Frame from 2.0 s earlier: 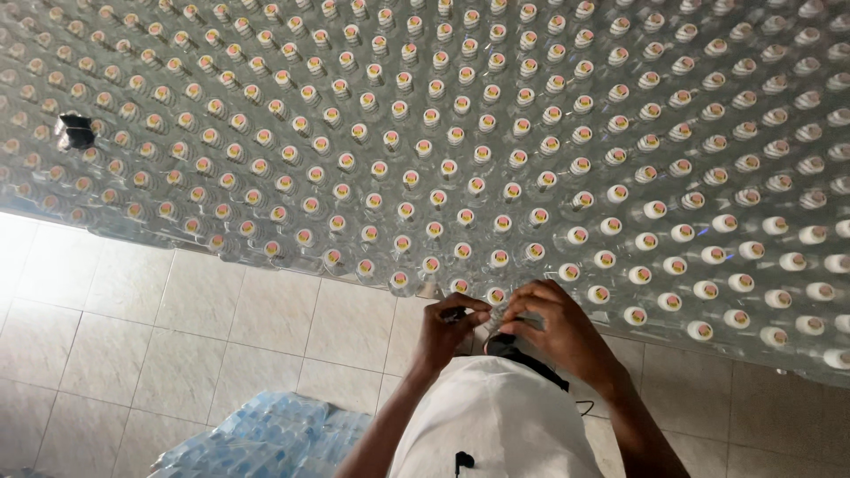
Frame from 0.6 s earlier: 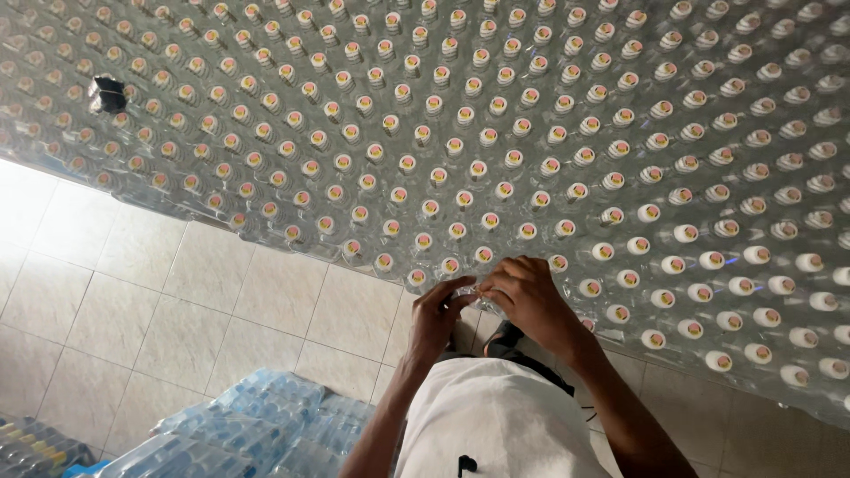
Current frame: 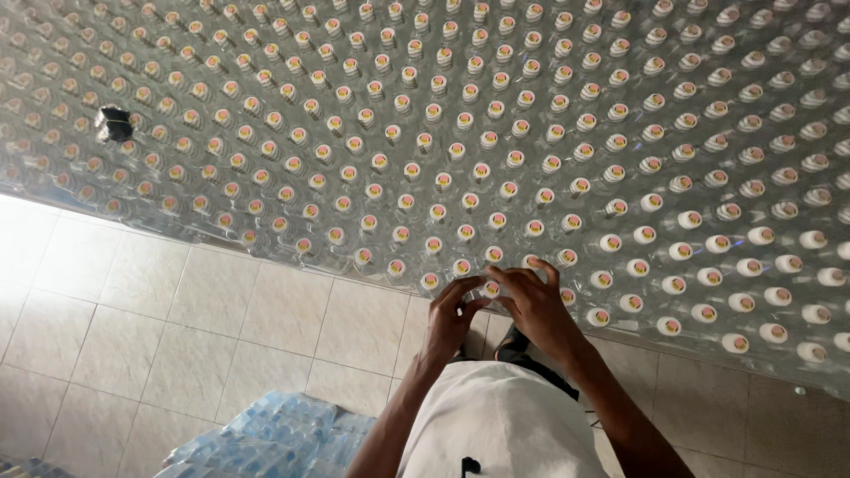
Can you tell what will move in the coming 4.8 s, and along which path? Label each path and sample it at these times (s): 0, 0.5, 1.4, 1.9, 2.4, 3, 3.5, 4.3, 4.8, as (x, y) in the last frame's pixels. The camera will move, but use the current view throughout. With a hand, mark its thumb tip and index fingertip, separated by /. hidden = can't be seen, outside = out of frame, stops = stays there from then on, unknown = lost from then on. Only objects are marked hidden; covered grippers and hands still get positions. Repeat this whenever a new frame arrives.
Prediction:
stack of clear printed cap seals: (460, 307) (452, 318) (503, 321) (532, 338) (576, 343) (515, 334) (507, 315) (512, 320) (508, 326)
clear plastic cap seal: hidden hidden hidden (568, 337) (607, 337) (565, 327) (534, 297) stops
left hand: (489, 299)/(486, 281) (436, 283)/(459, 278) (485, 291)/(513, 289) (522, 305)/(540, 320) (607, 344)/(606, 334) (553, 325)/(545, 319) (532, 300)/(531, 293) (538, 309)/(527, 287) (530, 312)/(516, 294)
right hand: (496, 299)/(486, 269) (480, 318)/(482, 297) (519, 318)/(520, 303) (577, 341)/(571, 323) (622, 340)/(612, 328) (578, 328)/(578, 321) (540, 291)/(538, 289) (542, 308)/(533, 291) (538, 307)/(530, 284)

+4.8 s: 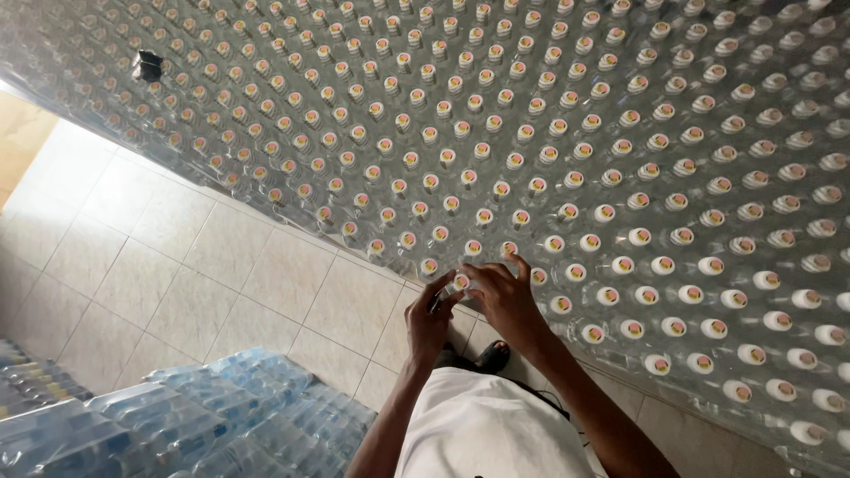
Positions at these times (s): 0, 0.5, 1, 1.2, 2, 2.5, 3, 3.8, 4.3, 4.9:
stack of clear printed cap seals: (437, 304) (417, 307) (417, 329) (432, 320) (568, 260) (478, 264) (525, 297) (477, 299) (484, 295) (545, 254)
clear plastic cap seal: hidden hidden hidden hidden (616, 272) (630, 290) hidden hidden hidden hidden
clear plastic cap seal: hidden hidden hidden hidden hidden hidden hidden (499, 296) (520, 307) (586, 269)
left hand: (460, 295)/(451, 276) (444, 296)/(441, 281) (410, 289)/(433, 297) (424, 284)/(447, 292) (607, 271)/(601, 270) (487, 244)/(496, 253) (501, 266)/(539, 276) (466, 266)/(492, 286) (516, 303)/(518, 298) (578, 268)/(574, 263)
right hand: (469, 292)/(461, 266) (466, 297)/(464, 271) (424, 322)/(436, 313) (449, 319)/(457, 312) (628, 273)/(633, 268) (633, 313)/(630, 305) (594, 304)/(588, 298) (514, 297)/(511, 288) (523, 308)/(528, 291) (598, 278)/(607, 268)

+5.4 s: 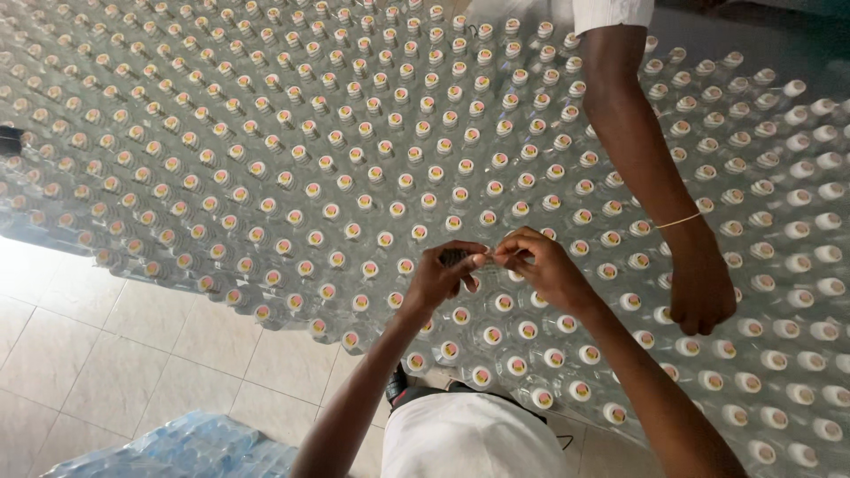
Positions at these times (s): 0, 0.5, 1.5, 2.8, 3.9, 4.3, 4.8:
stack of clear printed cap seals: (453, 258) (459, 254) (462, 237) (418, 294) (429, 301) (418, 278) (418, 280)
clear plastic cap seal: hidden hidden hidden hidden (461, 313) (451, 295) (441, 279)
left hand: (482, 258)/(482, 251) (492, 257)/(489, 252) (481, 241)/(485, 235) (411, 259)/(435, 256) (457, 308)/(459, 307) (452, 291)/(448, 280) (435, 276)/(442, 269)
right hand: (497, 261)/(496, 258) (500, 262)/(501, 258) (495, 246)/(499, 243) (437, 290)/(443, 274) (458, 322)/(466, 303) (458, 305)/(461, 297) (452, 282)/(456, 279)

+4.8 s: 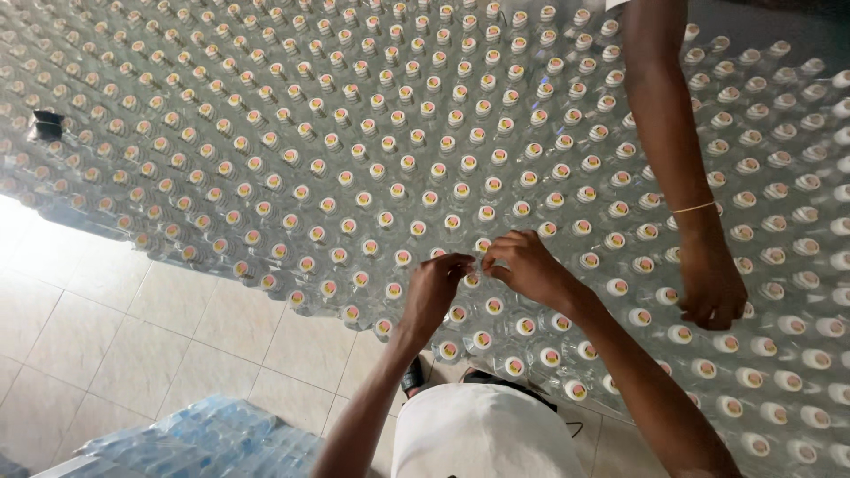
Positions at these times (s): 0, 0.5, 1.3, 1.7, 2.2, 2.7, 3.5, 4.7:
stack of clear printed cap seals: (450, 271) (435, 284) (408, 309) (412, 335) (456, 342) (429, 303) (438, 308) (387, 335)
left hand: (468, 267)/(475, 261) (467, 292)/(475, 266) (404, 276)/(428, 277) (409, 295)/(431, 298) (449, 306)/(478, 307) (457, 302)/(463, 301) (453, 305)/(458, 302) (384, 302)/(405, 298)
right hand: (485, 274)/(489, 271) (482, 290)/(476, 268) (467, 295)/(469, 270) (417, 328)/(428, 317) (465, 341)/(471, 333) (460, 316)/(462, 309) (468, 316)/(471, 312) (389, 337)/(401, 326)

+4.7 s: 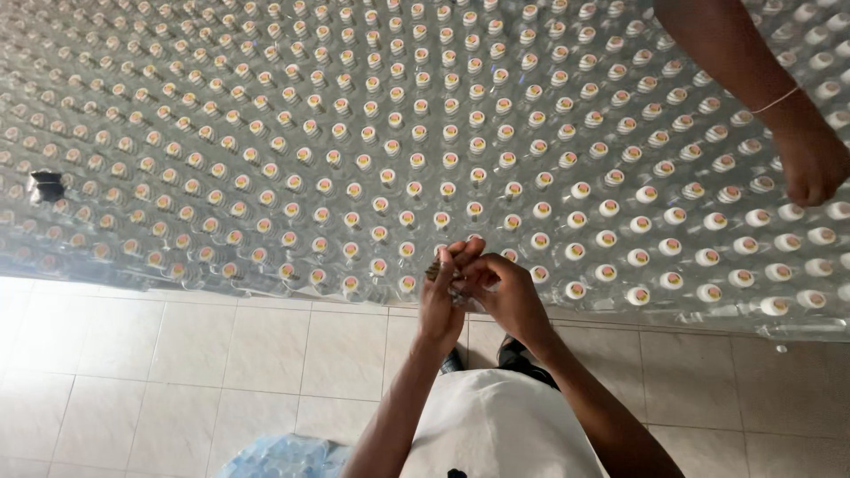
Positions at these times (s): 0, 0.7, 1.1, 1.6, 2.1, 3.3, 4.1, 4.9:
stack of clear printed cap seals: (454, 283) (470, 277) (467, 263) (451, 272) (456, 279) hidden (455, 304) (458, 332)
clear plastic cap seal: hidden hidden (505, 252) (486, 258) (478, 265) (478, 275) hidden hidden
left hand: (443, 252)/(461, 244) (446, 249)/(473, 244) (492, 253)/(498, 255) (482, 265)/(479, 262) (469, 266)/(470, 258) (478, 288)/(467, 259) (445, 278)/(456, 265) (438, 300)/(464, 307)
right hand: (457, 284)/(465, 271) (489, 261)/(483, 259) (514, 245)/(506, 239) (499, 248)/(491, 247) (490, 260)/(490, 260) (488, 278)/(469, 251) (462, 304)/(465, 281) (485, 322)/(489, 311)

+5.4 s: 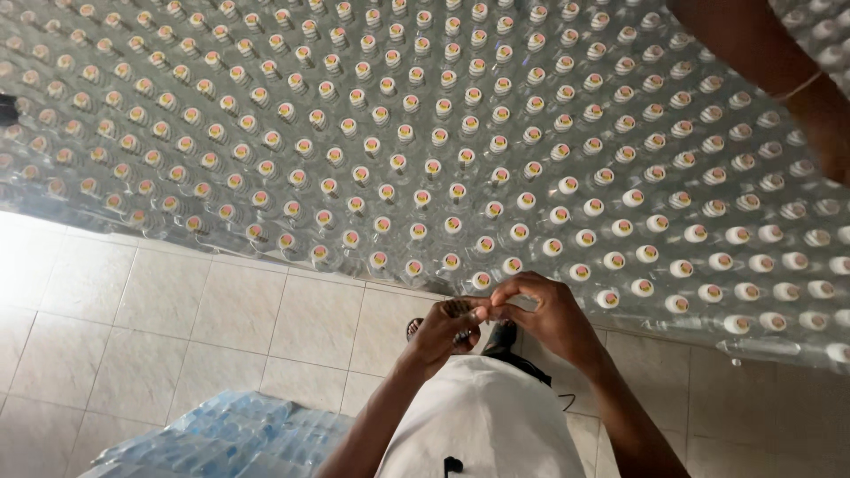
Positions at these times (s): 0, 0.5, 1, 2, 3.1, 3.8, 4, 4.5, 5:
stack of clear printed cap seals: (457, 308) (476, 298) (462, 310) (447, 297) (495, 295) (530, 266) (534, 270) (492, 269) (491, 261)
clear plastic cap seal: (486, 313) (519, 300) (505, 288) (480, 279) hidden hidden hidden hidden hidden
clear plastic cap seal: hidden hidden hidden hidden hidden (564, 263) (572, 269) (534, 257) (519, 249)
left hand: (492, 307)/(496, 305) (510, 296)/(504, 284) (494, 289)/(486, 285) (481, 286)/(471, 267) (484, 269)/(512, 263) (556, 257)/(564, 266) (567, 266)/(567, 266) (529, 260)/(526, 259) (512, 247)/(509, 246)
right hand: (491, 312)/(494, 307) (527, 301)/(536, 296) (523, 294)/(525, 288) (488, 284)/(475, 256) (503, 293)/(508, 284) (577, 265)/(573, 245) (580, 264)/(572, 251) (548, 254)/(547, 250) (534, 250)/(535, 247)

